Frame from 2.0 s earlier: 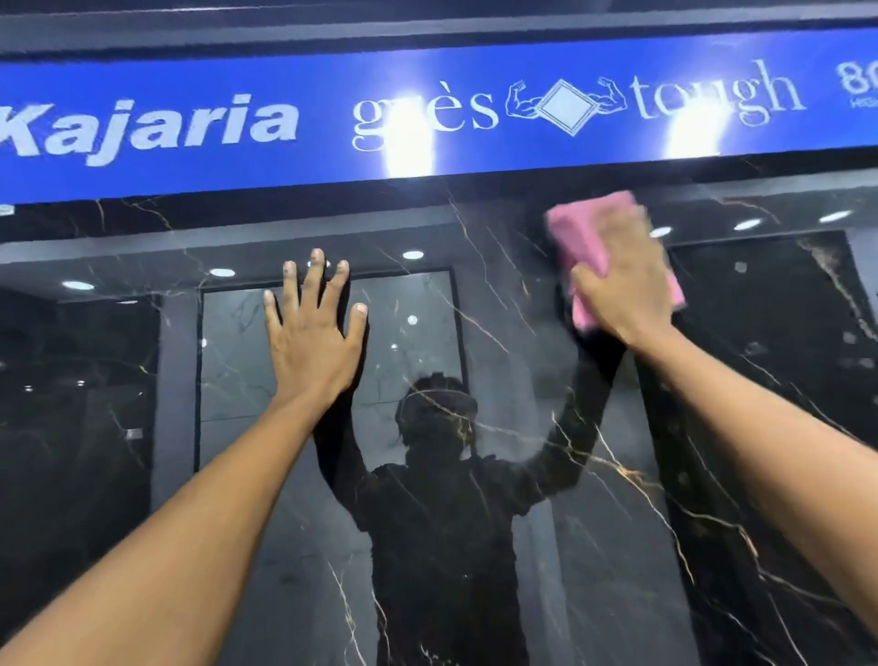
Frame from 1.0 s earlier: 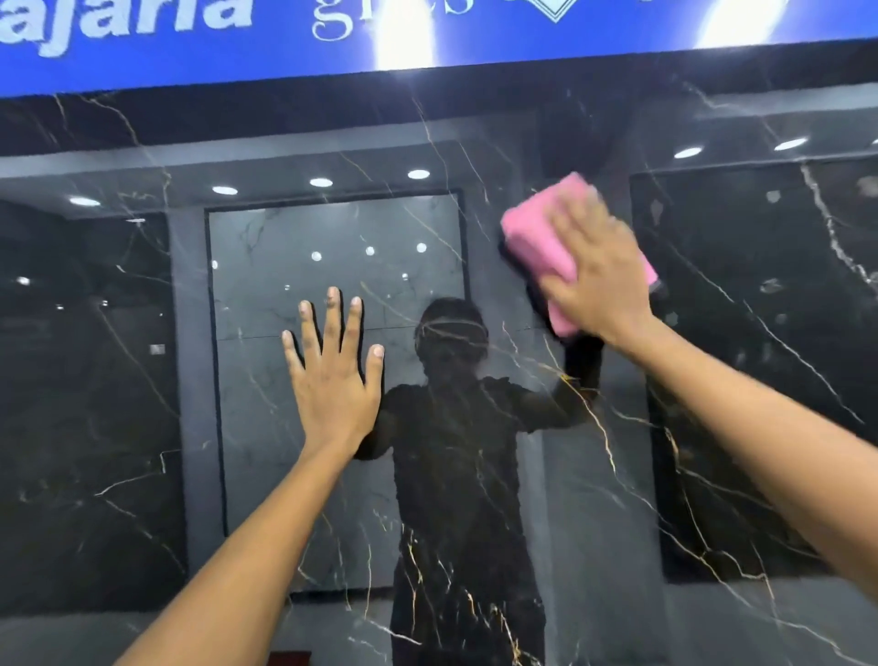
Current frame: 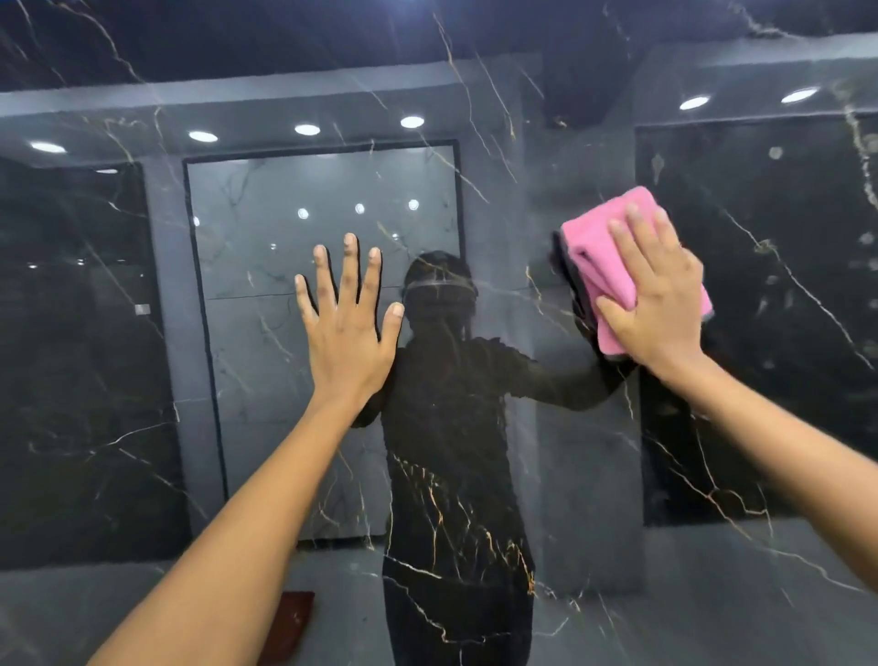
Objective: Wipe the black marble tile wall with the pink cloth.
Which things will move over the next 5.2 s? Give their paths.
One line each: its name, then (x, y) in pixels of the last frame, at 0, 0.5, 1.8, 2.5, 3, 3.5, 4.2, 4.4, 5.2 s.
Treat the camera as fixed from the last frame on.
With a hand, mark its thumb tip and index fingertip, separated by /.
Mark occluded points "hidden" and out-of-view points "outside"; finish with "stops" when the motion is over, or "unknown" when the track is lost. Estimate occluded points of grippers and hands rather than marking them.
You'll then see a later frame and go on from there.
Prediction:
pink cloth: (634, 272) (577, 286) (558, 538) (515, 445) (485, 570) (538, 525) outside (658, 404) (590, 402)
left hand: (393, 299)/(372, 246) (359, 460)/(335, 414) (353, 463)/(333, 417) (362, 555)/(336, 507) (364, 563)/(338, 520) (364, 567)/(334, 525) (398, 551)/(376, 506) (457, 427)/(439, 382) (470, 374)/(448, 333)
right hand: (602, 287)/(613, 216) (532, 317)/(546, 245) (552, 558)/(518, 520) (496, 522)/(472, 477) (477, 599)/(444, 549) (514, 586)/(494, 533) outside/(532, 664) (649, 426)/(640, 355) (580, 432)/(538, 389)

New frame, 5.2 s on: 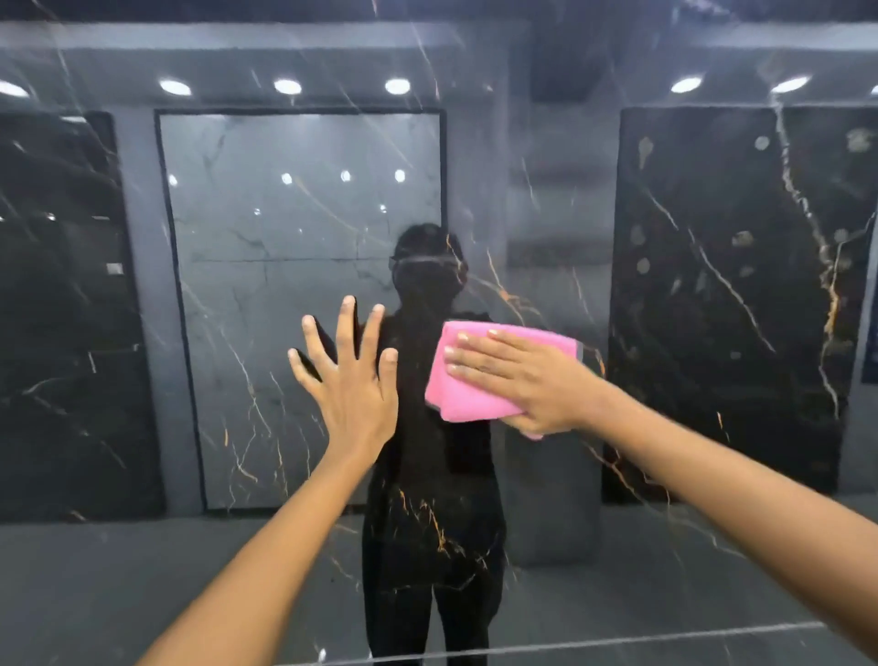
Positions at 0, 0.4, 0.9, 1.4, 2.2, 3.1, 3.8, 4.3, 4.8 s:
pink cloth: (502, 375) (498, 225) (502, 108) (521, 1) (603, 51) (639, 98) (672, 242) (616, 297) (600, 388)
left hand: (386, 342)/(371, 302) (392, 85)/(371, 37) (387, 103)/(361, 47) (388, 102)/(362, 44) (497, 93)/(473, 40) (503, 89)/(472, 41) (494, 251)/(460, 207) (493, 253)/(462, 209) (517, 257)/(484, 210)
right hand: (491, 403)/(454, 360) (483, 249)/(459, 191) (507, 110)/(496, 43) (484, 14)/outside (571, 69)/outside (603, 167)/(595, 85) (661, 273)/(629, 223) (621, 301)/(586, 253) (608, 416)/(550, 390)

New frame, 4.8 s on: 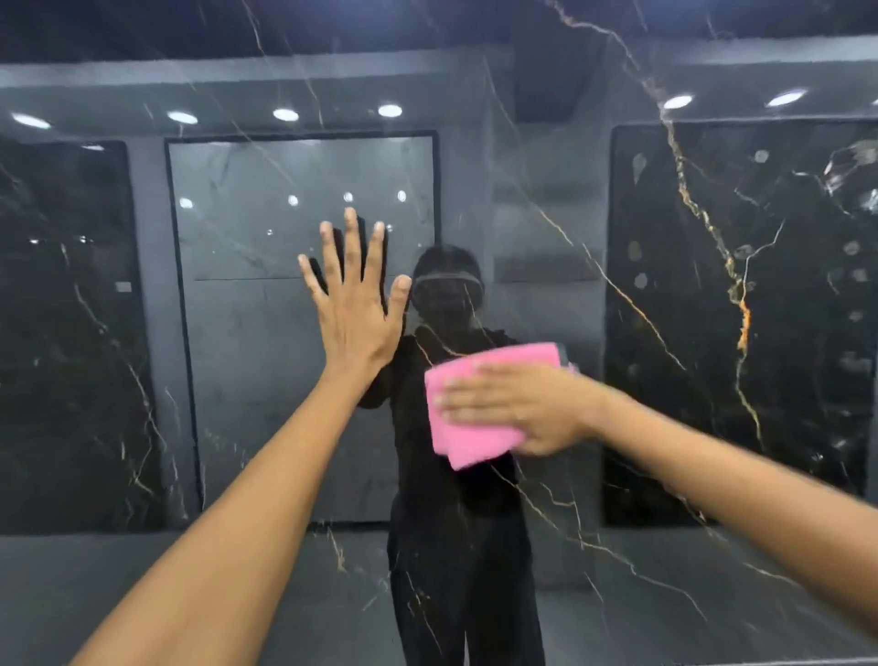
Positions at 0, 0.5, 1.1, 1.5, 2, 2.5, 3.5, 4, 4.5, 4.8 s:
pink cloth: (499, 402) (533, 453) (511, 374) (474, 528) (539, 551) (548, 587) (556, 587) (523, 630) (567, 611) outside
left hand: (402, 269)/(374, 223) (380, 359)/(348, 317) (378, 360)/(347, 317) (373, 392)/(351, 344) (381, 469)/(363, 424) (381, 470)/(363, 425) (374, 497)/(358, 453) (363, 548)/(349, 504) (364, 549)/(347, 507) (388, 537)/(362, 498)
right hand: (507, 432)/(448, 404) (539, 445)/(492, 415) (510, 374)/(477, 332) (490, 523)/(430, 504) (548, 564)/(490, 542) (553, 570)/(499, 535) (568, 586)/(522, 535) (528, 636)/(472, 603) (571, 613)/(520, 570) outside

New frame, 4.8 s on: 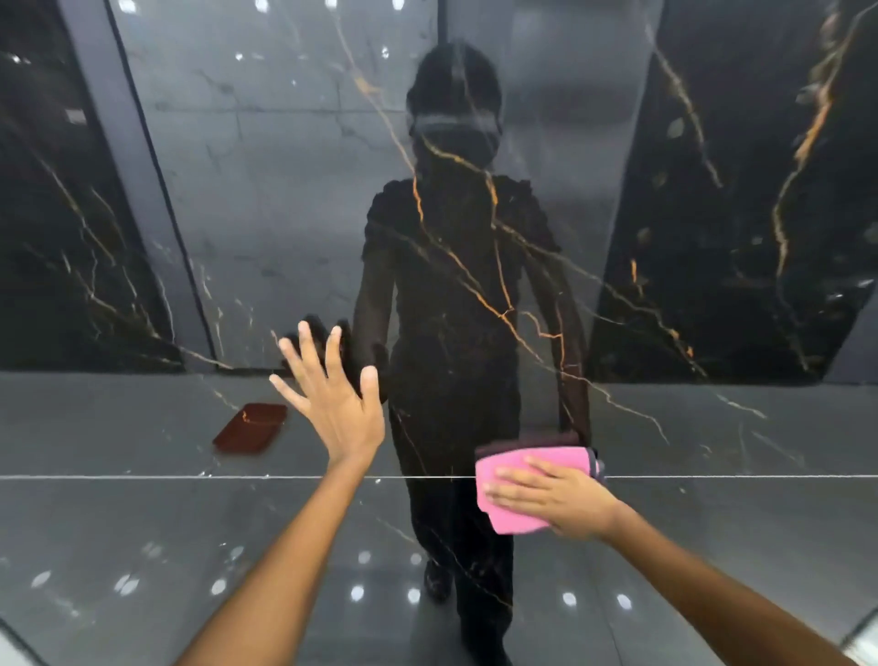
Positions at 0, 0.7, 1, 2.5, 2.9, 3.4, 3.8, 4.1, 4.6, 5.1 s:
pink cloth: (535, 488) (631, 313) (563, 329) outside outside outside outside outside outside outside
left hand: (366, 360)/(338, 324) (445, 300)/(425, 249) (442, 283)/(429, 237) outside outside outside outside outside outside outside
right hand: (552, 500)/(484, 479) (636, 313)/(630, 252) (548, 349)/(517, 307) outside outside outside outside outside outside outside

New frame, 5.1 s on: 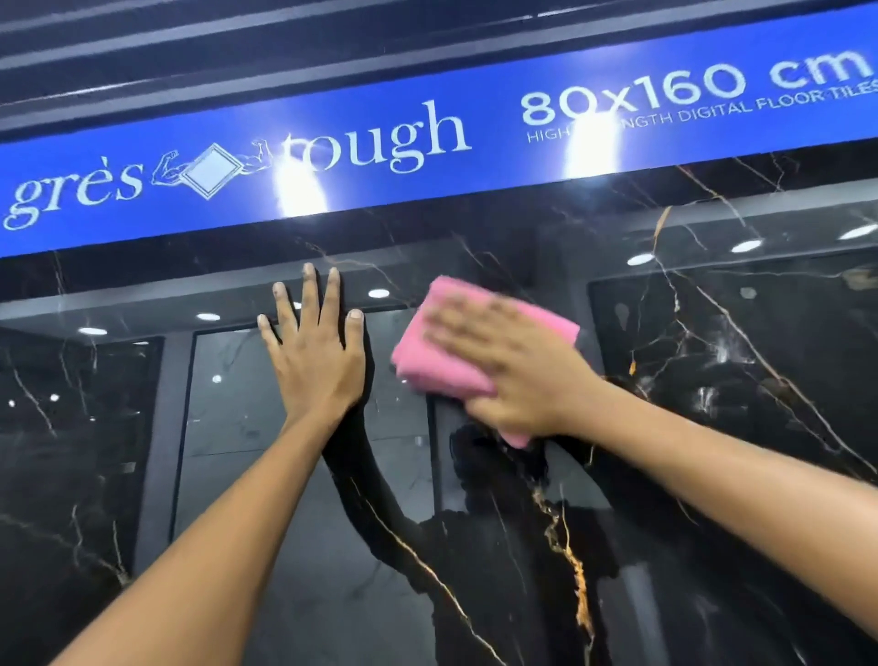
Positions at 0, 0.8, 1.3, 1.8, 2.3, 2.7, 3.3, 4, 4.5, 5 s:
pink cloth: (484, 354) (612, 280) (582, 362) (591, 389) (546, 426) (542, 579) (536, 535) outside outside outside
left hand: (348, 307)/(325, 266) (336, 432)/(300, 383) (337, 436)/(303, 386) (339, 439)/(305, 388) outside/(309, 627) outside/(309, 619) outside/(301, 625) outside outside outside
right hand: (480, 390)/(442, 330) (561, 320)/(570, 250) (544, 392)/(553, 316) (541, 448)/(545, 364) (512, 460)/(515, 371) (533, 613)/(494, 527) (510, 576)/(508, 482) outside outside outside

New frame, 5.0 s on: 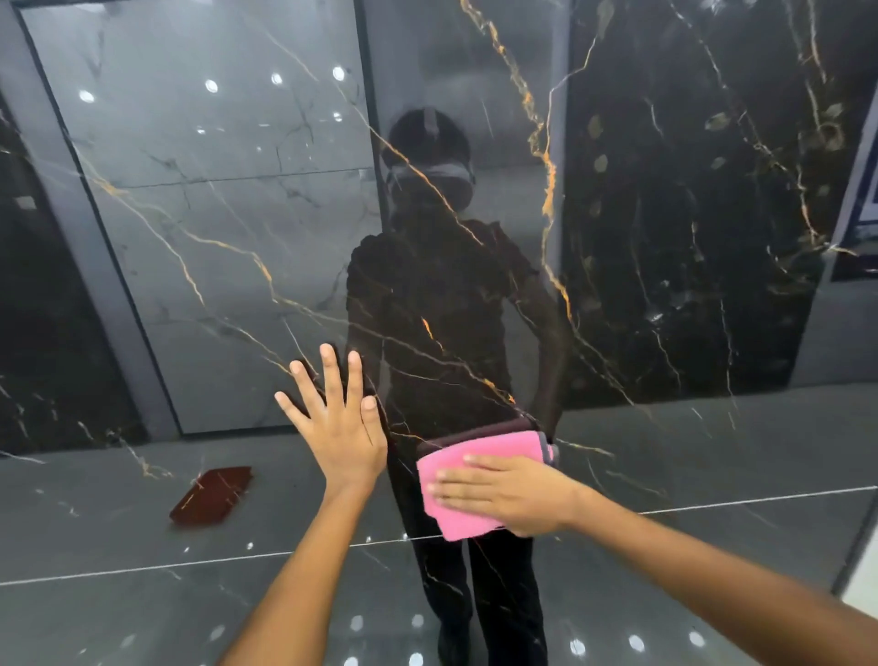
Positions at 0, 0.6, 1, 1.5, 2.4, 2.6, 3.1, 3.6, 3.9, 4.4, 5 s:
pink cloth: (484, 482) (535, 454) (526, 546) (561, 460) (558, 387) (697, 157) (703, 51) outside outside outside outside
left hand: (359, 385)/(342, 341) (387, 443)/(370, 406) (400, 444)/(375, 405) (404, 444)/(377, 407) (449, 291)/(420, 242) (447, 294)/(418, 244) (462, 118)/(428, 33) outside outside outside outside
right hand: (501, 476)/(438, 462) (535, 456)/(504, 408) (533, 522)/(477, 512) (562, 467)/(514, 449) (565, 376)/(524, 341) (670, 176)/(710, 108) (667, 55)/(692, 12) (612, 22)/outside outside outside outside

